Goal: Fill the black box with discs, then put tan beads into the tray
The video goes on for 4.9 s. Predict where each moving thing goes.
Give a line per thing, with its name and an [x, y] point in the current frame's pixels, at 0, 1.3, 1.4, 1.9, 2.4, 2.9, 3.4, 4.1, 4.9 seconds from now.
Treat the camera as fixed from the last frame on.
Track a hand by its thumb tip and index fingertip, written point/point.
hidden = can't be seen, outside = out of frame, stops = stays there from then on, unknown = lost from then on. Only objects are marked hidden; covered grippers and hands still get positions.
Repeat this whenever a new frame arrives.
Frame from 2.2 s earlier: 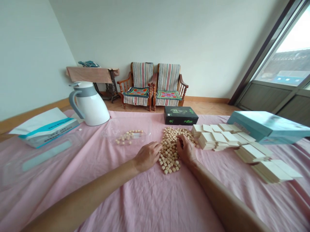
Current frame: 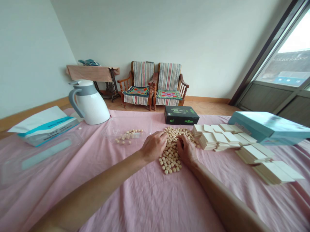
left hand: [165, 140]/[167, 140] [151, 132]/[154, 132] [145, 128]/[148, 126] [148, 138]/[151, 138] [152, 164]/[158, 163] [150, 165]/[153, 169] stops
right hand: [179, 141]/[176, 139] [179, 141]/[177, 139] [179, 141]/[177, 139] [179, 141]/[176, 139] [175, 146]/[171, 143] [167, 156]/[165, 148] [171, 151]/[168, 150] [166, 138]/[164, 140] [163, 128]/[159, 126]

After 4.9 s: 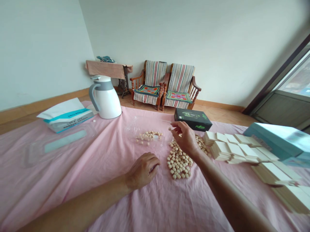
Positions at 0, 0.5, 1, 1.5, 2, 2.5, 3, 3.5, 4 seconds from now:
left hand: [157, 166]/[160, 169] [151, 163]/[157, 165] [151, 163]/[157, 165] [151, 163]/[157, 165] [151, 163]/[157, 165] [152, 163]/[158, 165] [164, 169]/[167, 162] [166, 151]/[168, 154] [171, 155]/[173, 156]
right hand: [176, 131]/[172, 128] [172, 160]/[168, 165] [174, 152]/[169, 153] [176, 156]/[174, 162] [173, 157]/[168, 158] [186, 137]/[182, 135] [189, 147]/[186, 144] stops

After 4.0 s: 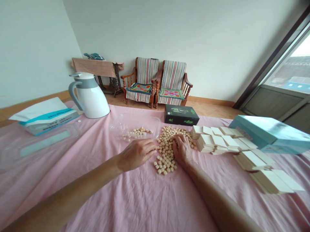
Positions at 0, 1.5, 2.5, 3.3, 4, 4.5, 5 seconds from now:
left hand: [154, 151]/[156, 152] [157, 159]/[161, 156] [158, 157]/[161, 156] [147, 138]/[150, 134] [156, 168]/[159, 170] [144, 135]/[146, 135] [158, 158]/[160, 158]

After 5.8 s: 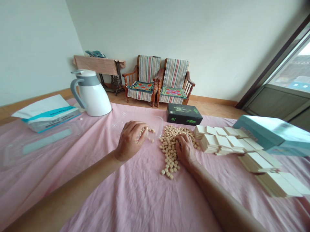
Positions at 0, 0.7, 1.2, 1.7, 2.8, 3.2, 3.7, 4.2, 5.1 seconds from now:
left hand: [146, 132]/[149, 129] [161, 172]/[162, 172] [146, 133]/[149, 129] [163, 164]/[169, 163] [168, 173]/[169, 170] [167, 168]/[166, 170] [151, 139]/[154, 137] [167, 171]/[166, 171] [168, 175]/[171, 172]

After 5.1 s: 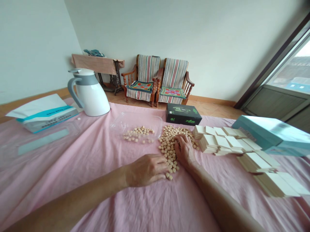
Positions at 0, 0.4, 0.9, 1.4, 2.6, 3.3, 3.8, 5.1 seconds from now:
left hand: [167, 176]/[170, 173] [169, 178]/[168, 178] [145, 131]/[148, 128] [171, 182]/[172, 182] [157, 154]/[166, 148] [155, 143]/[161, 140] [163, 155]/[166, 156] [155, 139]/[158, 138]
right hand: [178, 142]/[174, 139] [177, 142]/[174, 139] [177, 142]/[174, 139] [178, 143]/[174, 139] [184, 141]/[180, 139] [188, 149]/[185, 146] stops

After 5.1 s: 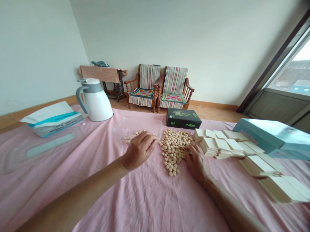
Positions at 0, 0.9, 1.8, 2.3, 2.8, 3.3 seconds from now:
left hand: [155, 141]/[157, 140] [149, 133]/[151, 129] [160, 157]/[168, 156] [166, 156]/[168, 157] [162, 153]/[166, 154] [164, 157]/[166, 159]

